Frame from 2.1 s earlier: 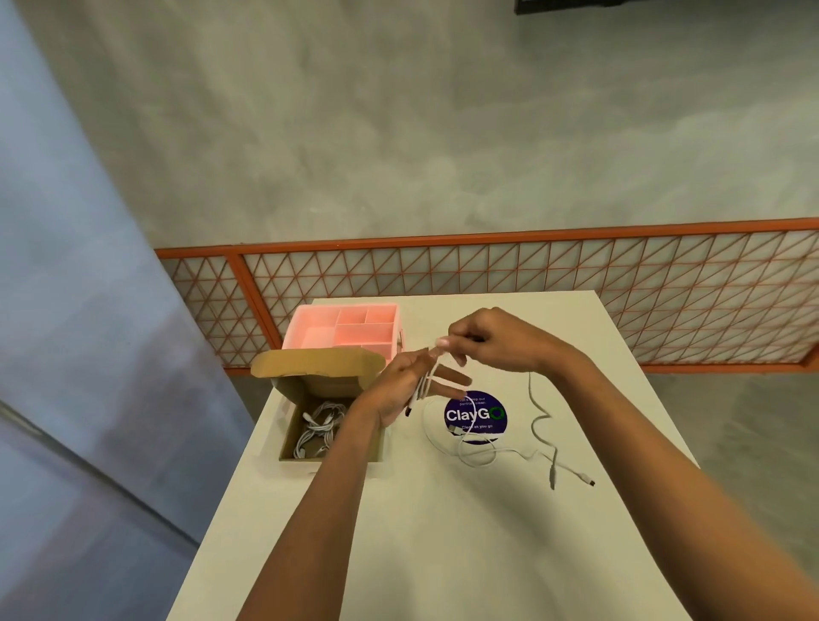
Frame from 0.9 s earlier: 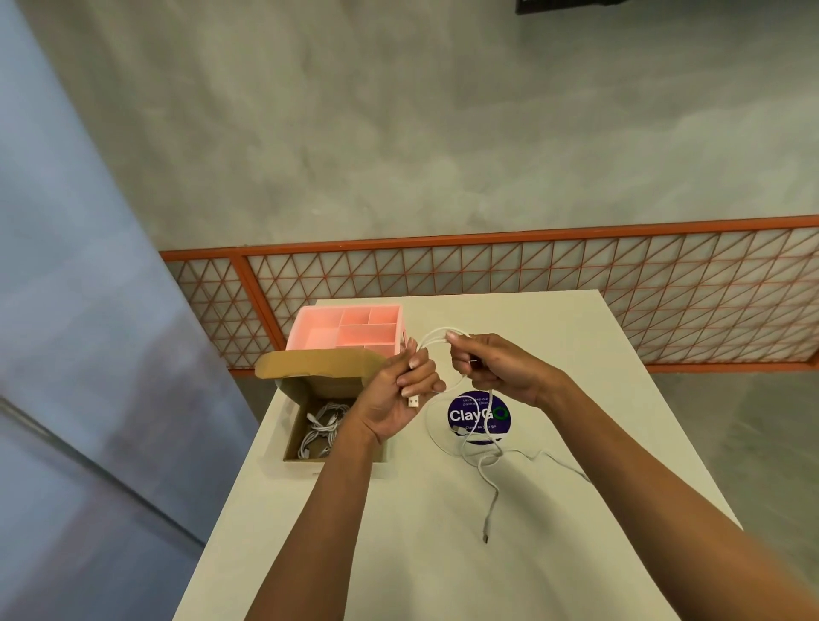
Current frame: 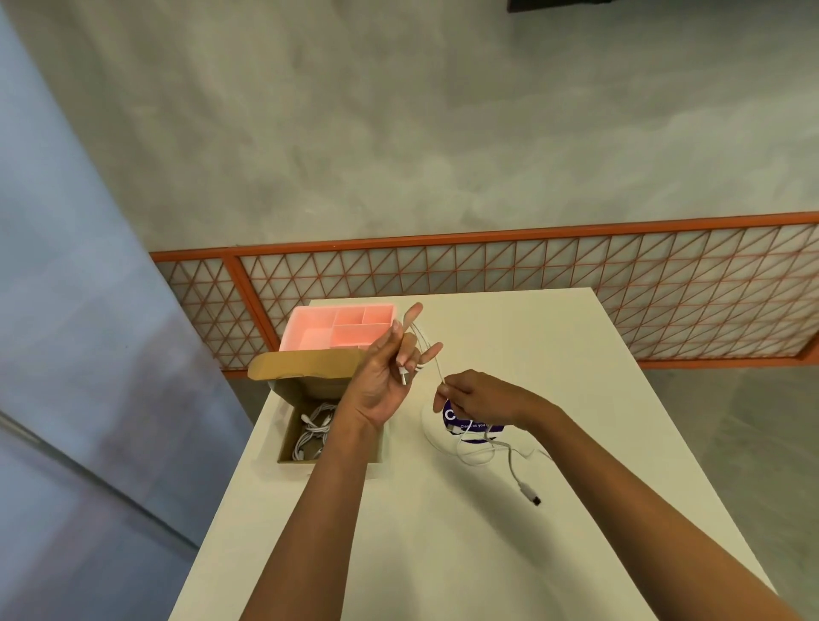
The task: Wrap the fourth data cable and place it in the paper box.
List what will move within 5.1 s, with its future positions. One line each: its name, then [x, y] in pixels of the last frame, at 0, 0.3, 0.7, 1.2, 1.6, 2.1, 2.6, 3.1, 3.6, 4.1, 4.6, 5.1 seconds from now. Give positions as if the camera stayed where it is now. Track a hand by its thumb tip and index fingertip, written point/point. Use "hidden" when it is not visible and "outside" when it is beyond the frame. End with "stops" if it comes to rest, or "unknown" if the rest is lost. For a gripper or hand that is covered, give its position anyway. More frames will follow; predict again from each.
white USB data cable: [421, 355] [414, 366] [433, 383] [443, 385] [444, 376] [448, 377] [435, 362] [444, 362] stops
left hand: [413, 323]/[425, 311] [406, 331]/[422, 323] [434, 360]/[438, 372] [438, 364]/[468, 383] [436, 356]/[435, 374] [448, 357]/[446, 372] [421, 347]/[429, 353] [429, 352]/[441, 356] [423, 358]/[419, 375] [419, 354]/[427, 378] [424, 348]/[427, 372] [420, 343]/[420, 364]
right hand: [442, 383]/[436, 410] [425, 395]/[424, 424] [445, 378]/[451, 396] [459, 360]/[468, 361] [456, 366]/[455, 372] [482, 362]/[473, 361] [461, 357]/[444, 341] [460, 361]/[442, 356] [450, 347]/[442, 365] [441, 336]/[456, 359] [447, 335]/[459, 356] [465, 357]/[447, 364]

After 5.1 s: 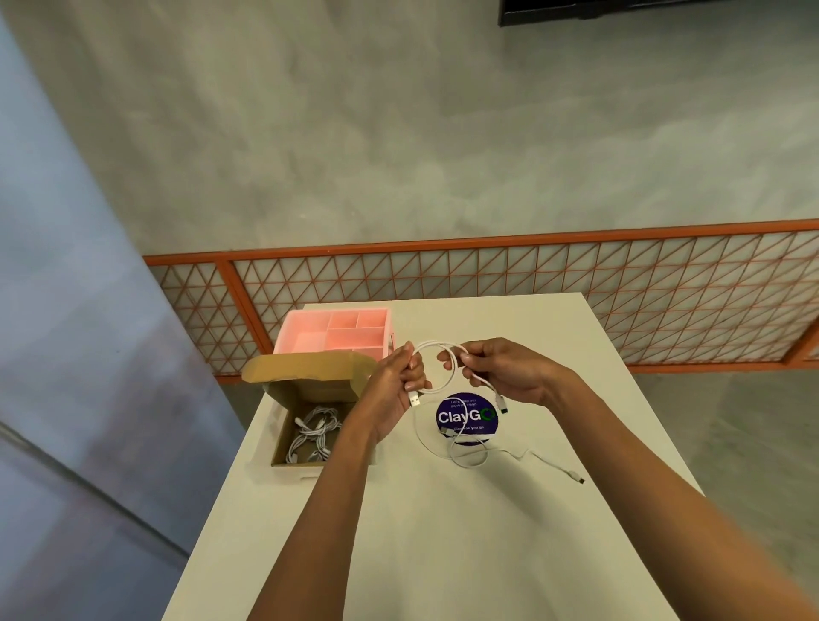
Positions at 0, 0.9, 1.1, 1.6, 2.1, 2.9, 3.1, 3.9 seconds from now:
white USB data cable: [436, 365] [445, 370] [444, 371] [431, 370] [438, 378] [441, 381] [445, 379] [435, 369]
left hand: [413, 345]/[414, 366] [426, 352]/[429, 375] [422, 350]/[432, 372] [411, 347]/[418, 369] [421, 349]/[423, 375] [428, 352]/[441, 363] [432, 347]/[444, 365] [436, 346]/[437, 352]
right hand: [458, 359]/[440, 365] [452, 359]/[440, 371] [443, 354]/[438, 375] [433, 369]/[449, 373] [457, 363]/[423, 362] [468, 344]/[451, 357] [468, 345]/[455, 358] [468, 360]/[460, 363]

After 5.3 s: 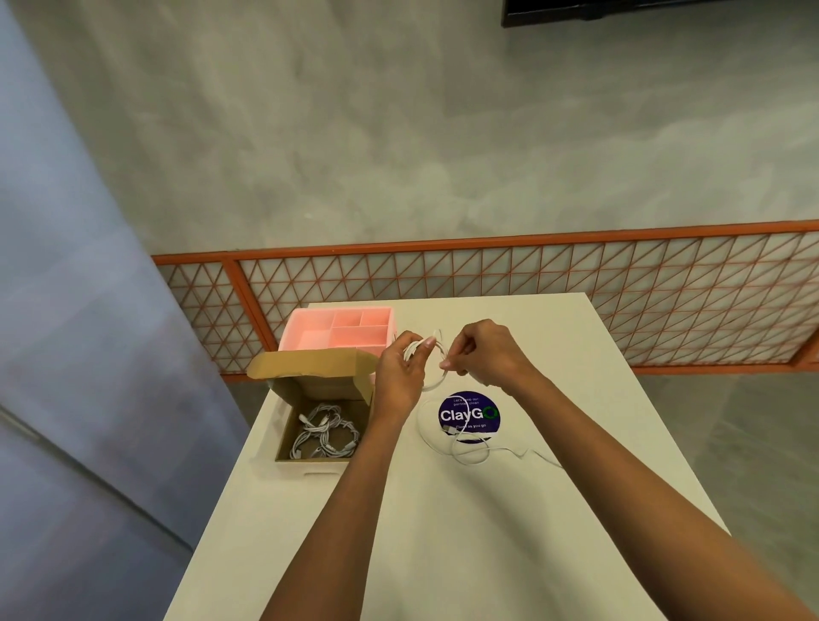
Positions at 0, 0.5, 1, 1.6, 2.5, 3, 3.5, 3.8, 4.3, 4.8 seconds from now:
white USB data cable: [427, 360] [423, 364] [420, 363] [436, 363] [431, 361] [423, 365] [419, 360] [419, 363] [411, 360] [418, 355]
left hand: [432, 338]/[432, 347] [425, 341]/[425, 353] [421, 341]/[422, 351] [419, 333]/[420, 357] [442, 341]/[440, 330] [432, 345]/[428, 334] [432, 341]/[426, 330] [433, 348]/[429, 338] [420, 341]/[416, 332] [437, 345]/[426, 328]
right hand: [440, 363]/[450, 360] [446, 356]/[428, 352] [454, 347]/[434, 354] [472, 342]/[459, 348] [469, 338]/[457, 335] [445, 359]/[434, 355] [436, 372]/[444, 362] [446, 372]/[438, 377] [453, 358]/[436, 363] [454, 346]/[448, 350]

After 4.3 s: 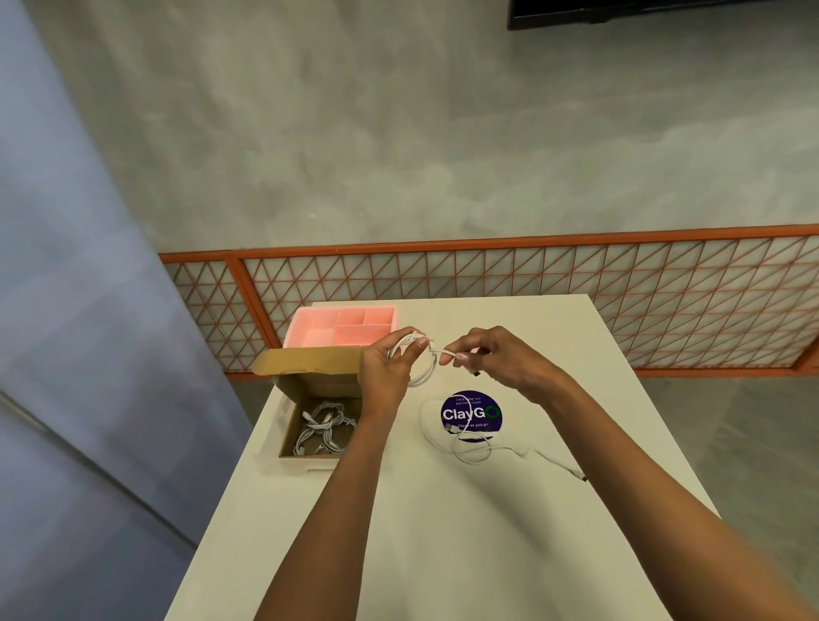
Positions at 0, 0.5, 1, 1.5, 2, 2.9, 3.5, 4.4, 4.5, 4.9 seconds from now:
white USB data cable: [415, 357] [422, 352] [419, 354] [424, 363] [438, 358] [428, 371] [401, 393] [342, 432] [339, 429] [341, 420]
left hand: [424, 339]/[421, 330] [441, 342]/[430, 326] [438, 340]/[421, 323] [429, 347]/[428, 339] [431, 353]/[434, 349] [417, 369]/[424, 367] [384, 384]/[394, 383] [332, 427]/[332, 435] [330, 423]/[328, 431] [337, 411]/[329, 417]
right hand: [456, 356]/[440, 360] [458, 344]/[451, 347] [444, 350]/[438, 343] [442, 362]/[445, 353] [458, 354]/[458, 343] [442, 365]/[449, 357] [415, 393]/[407, 387] [359, 439]/[365, 431] [360, 435]/[359, 429] [350, 424]/[347, 419]

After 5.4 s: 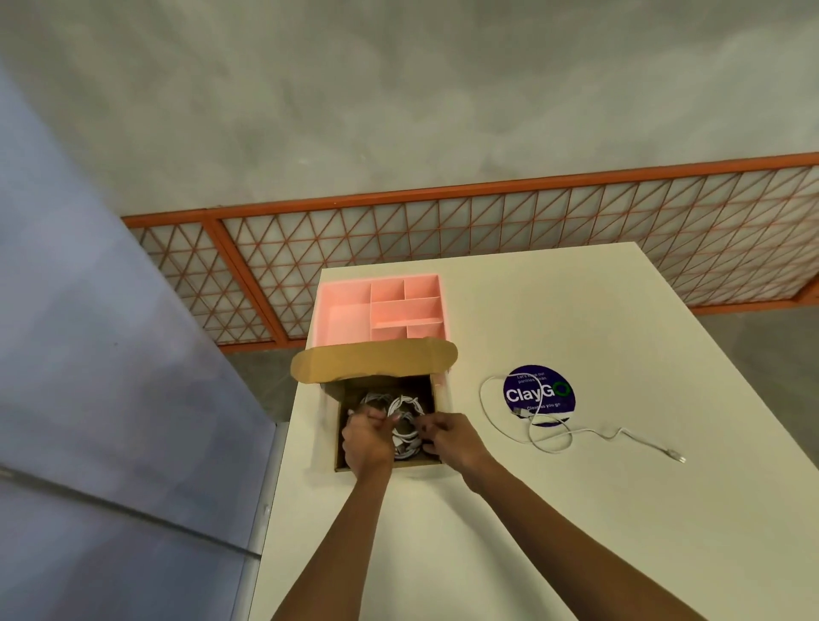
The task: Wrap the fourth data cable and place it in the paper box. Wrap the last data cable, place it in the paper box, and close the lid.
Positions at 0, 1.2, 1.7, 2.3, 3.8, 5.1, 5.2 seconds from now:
thin white data cable: [553, 430] [551, 428] [553, 406] [594, 381] [556, 376] [549, 360] [546, 360]
left hand: [399, 414]/[388, 420] [538, 455]/[539, 444] [541, 409]/[536, 408] [616, 399]/[604, 385] [531, 322]/[558, 325] [547, 321]/[557, 296] [544, 316]/[547, 290]
right hand: [430, 428]/[413, 425] [576, 457]/[566, 449] [580, 398]/[574, 398] [610, 349]/[590, 347] [577, 373]/[582, 397] [596, 364]/[588, 391] [592, 370]/[584, 396]

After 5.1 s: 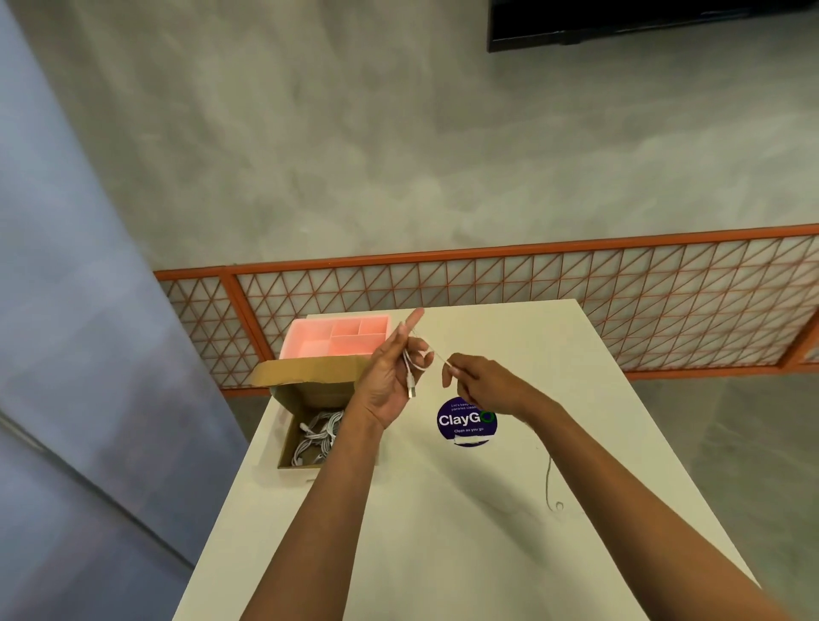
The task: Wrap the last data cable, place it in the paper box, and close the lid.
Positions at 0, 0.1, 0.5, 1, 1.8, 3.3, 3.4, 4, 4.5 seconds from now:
thin white data cable: [422, 364] [420, 363] [416, 360] [436, 369] [447, 365] [417, 366] [417, 368] [438, 376] [443, 375]
left hand: [408, 329]/[424, 316] [406, 326]/[419, 312] [403, 319]/[412, 307] [440, 343]/[463, 343] [438, 344]/[438, 365] [411, 332]/[421, 323] [412, 335]/[418, 325] [431, 349]/[437, 339] [438, 353]/[474, 362]
right hand: [454, 366]/[447, 386] [451, 371]/[444, 389] [436, 374]/[437, 396] [439, 322]/[452, 345] [457, 333]/[451, 366] [439, 380]/[437, 405] [436, 381]/[434, 407] [438, 333]/[463, 371] [457, 322]/[456, 325]

